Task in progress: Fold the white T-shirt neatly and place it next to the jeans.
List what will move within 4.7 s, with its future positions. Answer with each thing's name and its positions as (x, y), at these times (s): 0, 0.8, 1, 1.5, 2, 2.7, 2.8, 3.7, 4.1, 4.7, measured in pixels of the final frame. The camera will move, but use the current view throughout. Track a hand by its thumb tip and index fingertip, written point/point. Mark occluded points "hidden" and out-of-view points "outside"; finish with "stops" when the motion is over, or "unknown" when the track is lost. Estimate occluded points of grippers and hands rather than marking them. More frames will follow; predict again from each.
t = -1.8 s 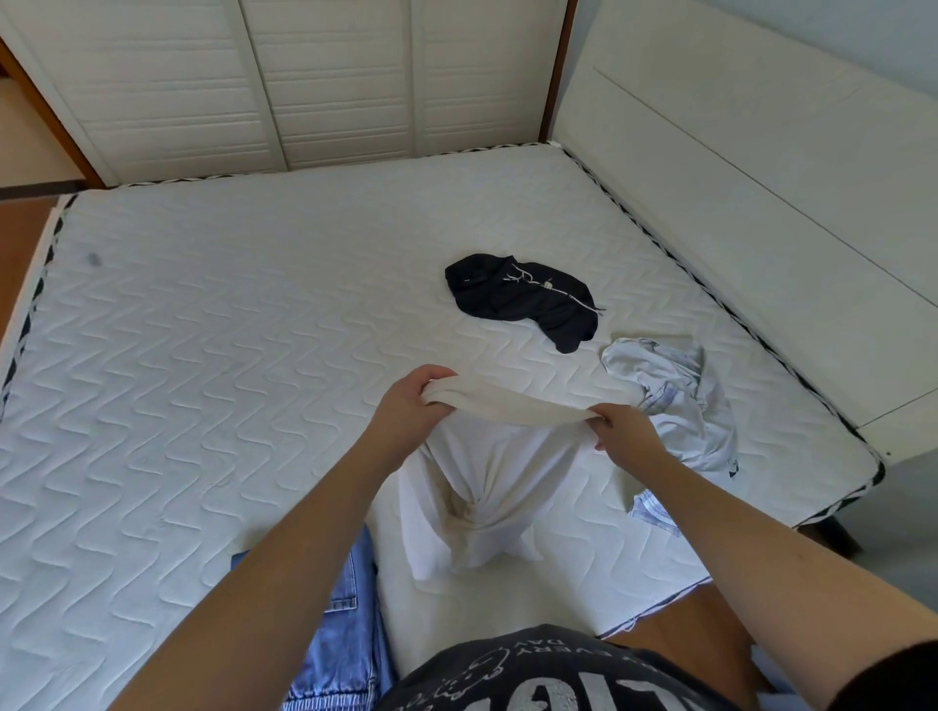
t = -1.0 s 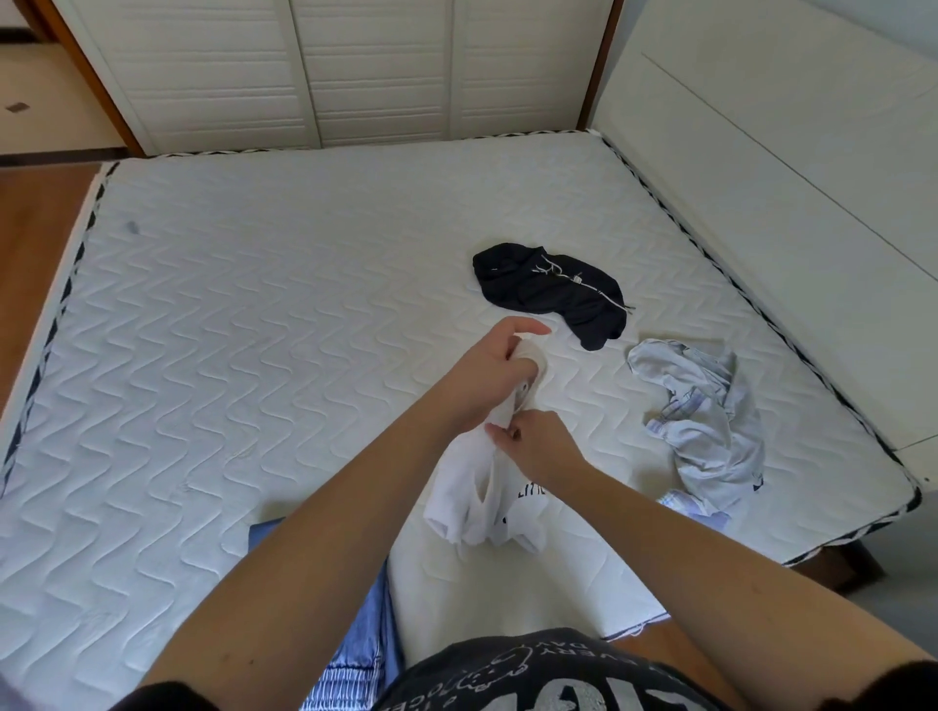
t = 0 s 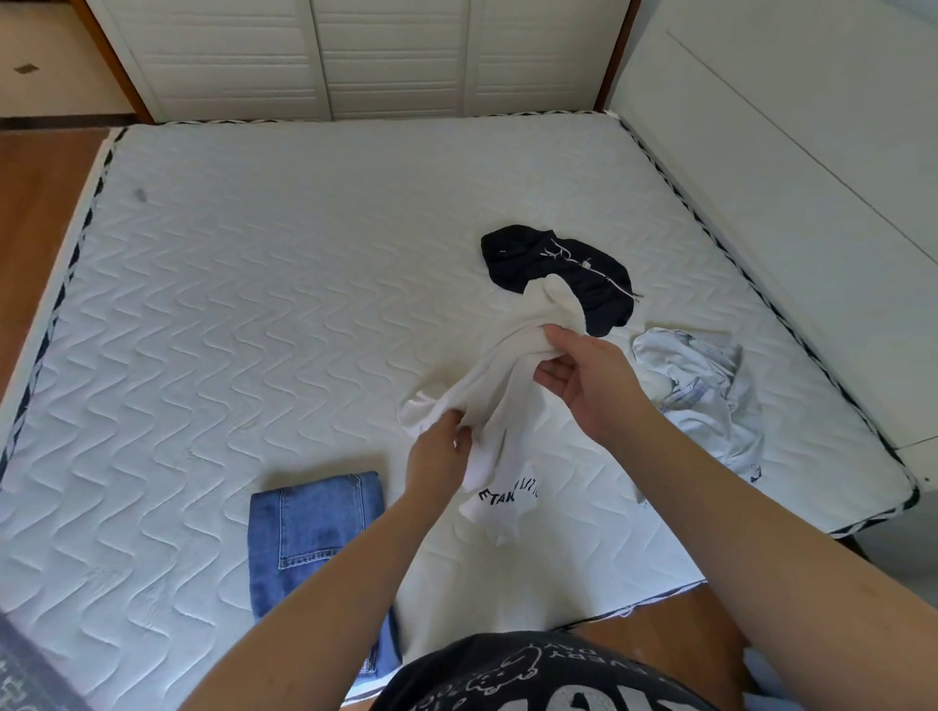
white T-shirt with black lettering: (500, 408) (496, 431) (495, 437) (511, 441) (533, 444) (560, 495) (561, 494) (527, 201) (521, 149) (529, 370)
left hand: (461, 427)/(462, 419) (397, 414)/(417, 389) (413, 432)/(417, 429) (461, 424)/(455, 435) (393, 419)/(405, 391) (416, 569)/(421, 538) (420, 571)/(430, 549) outside outside/(363, 6) (413, 463)/(417, 464)
right hand: (545, 331)/(538, 333) (584, 345)/(587, 364) (568, 349)/(564, 364) (593, 367)/(590, 381) (771, 419)/(760, 416) (788, 523)/(781, 523) (780, 530)/(773, 526) (807, 15)/(813, 9) (782, 70)/(784, 65) (696, 414)/(689, 420)

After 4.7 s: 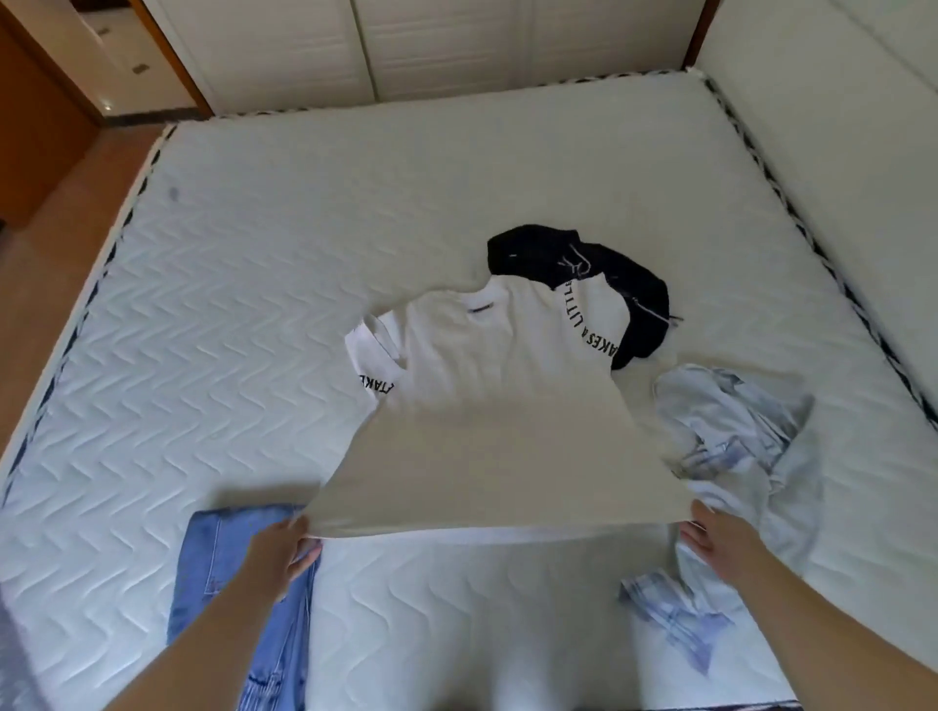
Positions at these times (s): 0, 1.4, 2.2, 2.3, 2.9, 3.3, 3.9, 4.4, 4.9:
white T-shirt with black lettering: (498, 410) (494, 497) (495, 493) (495, 493) (495, 493) (495, 493) (495, 493) (522, 483) (523, 466)
light gray shirt with plaid trim: (744, 476) (744, 476) (735, 477) (737, 476) (770, 487) (756, 482) (754, 465) stops
left hand: (311, 524)/(317, 524) (367, 691)/(366, 682) (568, 656)/(565, 641) (579, 652)/(576, 637) (631, 603)/(628, 592) (632, 552)/(631, 542) (590, 462)/(591, 451) (575, 401)/(574, 387) (570, 370)/(573, 343)
right hand: (693, 507)/(685, 511) (694, 706)/(691, 706) (713, 591)/(712, 604) (735, 584)/(740, 601) (897, 569)/(893, 568) (810, 536)/(819, 551) (688, 452)/(691, 441) (613, 397)/(630, 385) (667, 435)/(670, 442)

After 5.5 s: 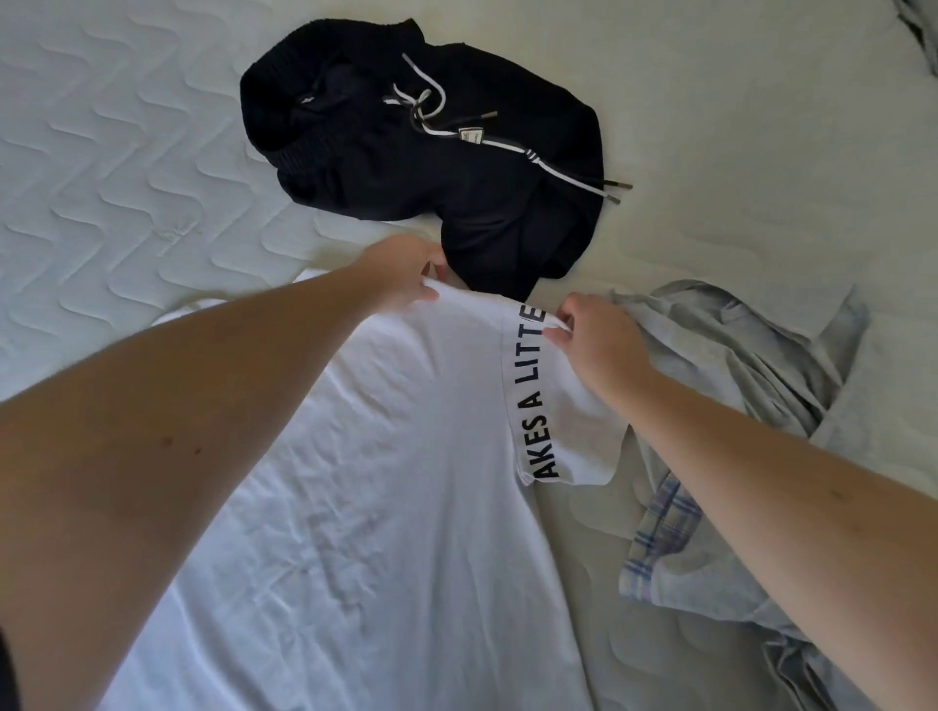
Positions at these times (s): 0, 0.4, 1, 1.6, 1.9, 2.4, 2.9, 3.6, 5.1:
white T-shirt with black lettering: (359, 476) (350, 506) (363, 523) (345, 541) (345, 541) (345, 541) (292, 538) (257, 538) (273, 547)
left hand: (431, 291)/(440, 275) (459, 297)/(460, 277) (443, 389)/(427, 335) (352, 463)/(340, 412) (276, 510)/(258, 459) (126, 527)/(108, 472) outside outside (5, 572)/(23, 575)
right hand: (549, 322)/(562, 319) (572, 372)/(596, 339) (569, 388)/(586, 375) (495, 440)/(500, 387) (403, 477)/(410, 421) (205, 489)/(205, 440) (125, 442)/(114, 398) (108, 438)/(106, 387) (155, 435)/(162, 414)

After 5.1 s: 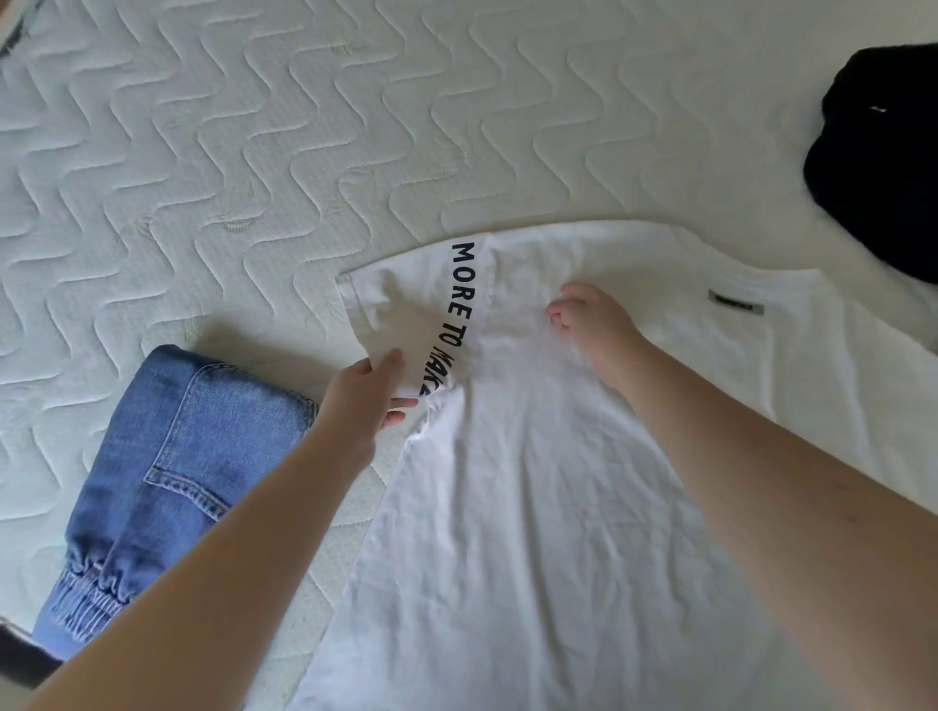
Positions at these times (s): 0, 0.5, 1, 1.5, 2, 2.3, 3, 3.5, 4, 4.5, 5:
white T-shirt with black lettering: (623, 491) (629, 484) (631, 458) (642, 455) (706, 472) (721, 477) (717, 510) (692, 537) (695, 535) (713, 541) (709, 541)
left hand: (399, 353)/(406, 365) (389, 345)/(356, 309) (416, 293)/(379, 270) (499, 311)/(499, 293) (693, 336)/(687, 310) (699, 346)/(693, 313) (543, 522)/(529, 464) (471, 610)/(448, 554) (448, 707)/(443, 640) (413, 683)/(410, 651) outside/(408, 702)
right hand: (558, 317)/(555, 299) (574, 304)/(570, 268) (592, 261)/(590, 228) (601, 232)/(581, 225) (635, 198)/(577, 228) (620, 226)/(608, 263) (676, 393)/(695, 390) (718, 390)/(733, 388) (495, 529)/(505, 520) outside/(456, 667) outside

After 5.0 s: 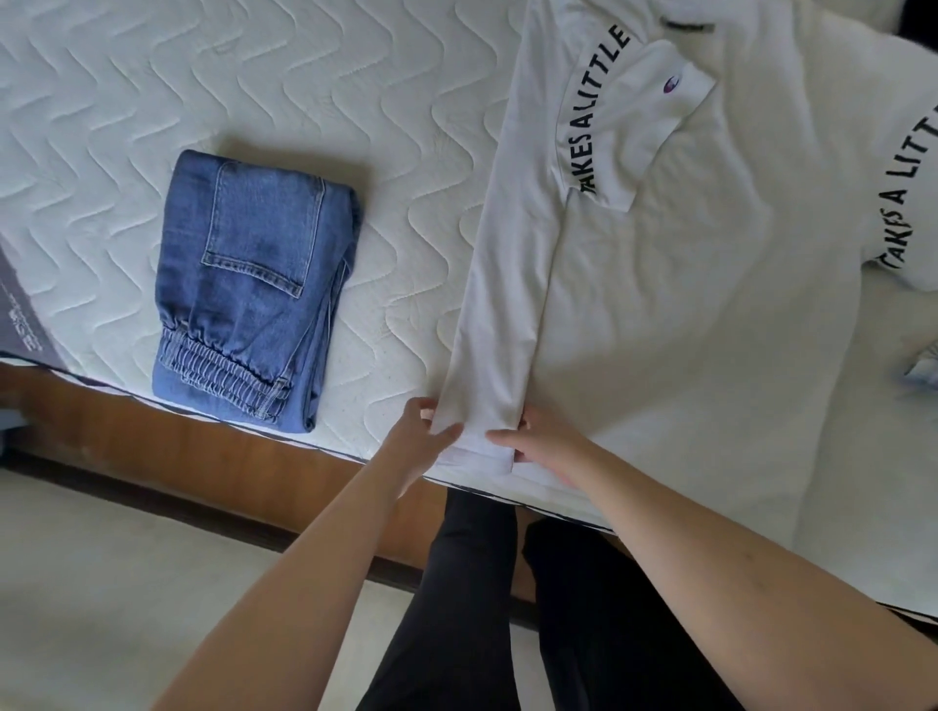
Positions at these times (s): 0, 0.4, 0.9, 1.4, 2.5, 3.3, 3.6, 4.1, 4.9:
white T-shirt with black lettering: (674, 257) (668, 261) (667, 257) (666, 269) (675, 269) (658, 266) (655, 262) (682, 244) (679, 256)
left hand: (459, 422)/(438, 406) (436, 444)/(429, 437) (451, 380)/(445, 378) (445, 444)/(437, 441) (526, 247)/(525, 192) (582, 113)/(575, 53) (604, 115)/(598, 48) (583, 82)/(592, 49) (570, 119)/(553, 132)
right hand: (484, 434)/(487, 418) (503, 451)/(509, 476) (522, 371)/(525, 390) (497, 453)/(501, 469) (554, 274)/(554, 282) (658, 102)/(664, 119) (675, 95)/(684, 110) (612, 143)/(597, 139) (598, 197)/(627, 154)

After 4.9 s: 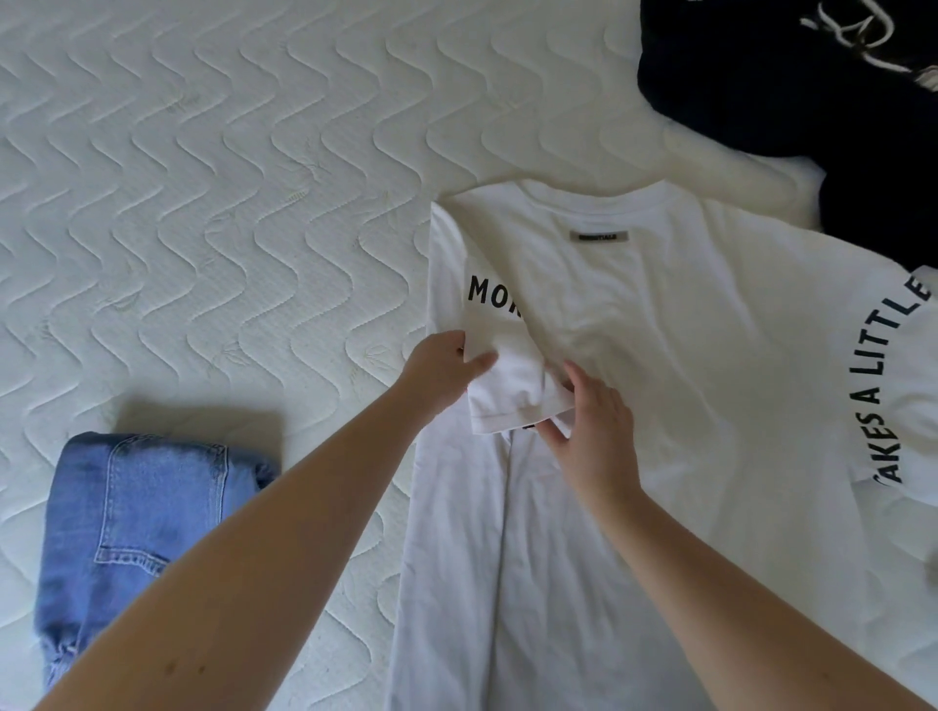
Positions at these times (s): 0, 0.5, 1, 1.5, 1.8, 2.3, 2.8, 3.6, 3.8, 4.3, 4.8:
white T-shirt with black lettering: (645, 447) (649, 463) (653, 464) (647, 460) (653, 455) (632, 495) (632, 495) (632, 495) (632, 495) (621, 508) (643, 498)
left hand: (493, 347)/(480, 352) (470, 375)/(451, 346) (465, 366)/(454, 365) (463, 241)/(456, 263) (472, 249)/(442, 211) (496, 291)/(480, 241) (504, 419)/(500, 370) (650, 508)/(670, 452) (700, 518)/(725, 462) (830, 488)/(855, 429) outside
right hand: (539, 422)/(563, 371) (563, 422)/(570, 407) (562, 439)/(562, 455) (560, 430)/(559, 445) (560, 437)/(566, 396) (497, 425)/(514, 374) (534, 500)/(549, 446) (789, 543)/(818, 498) (872, 525)/(899, 493) (934, 454)/(918, 450) outside

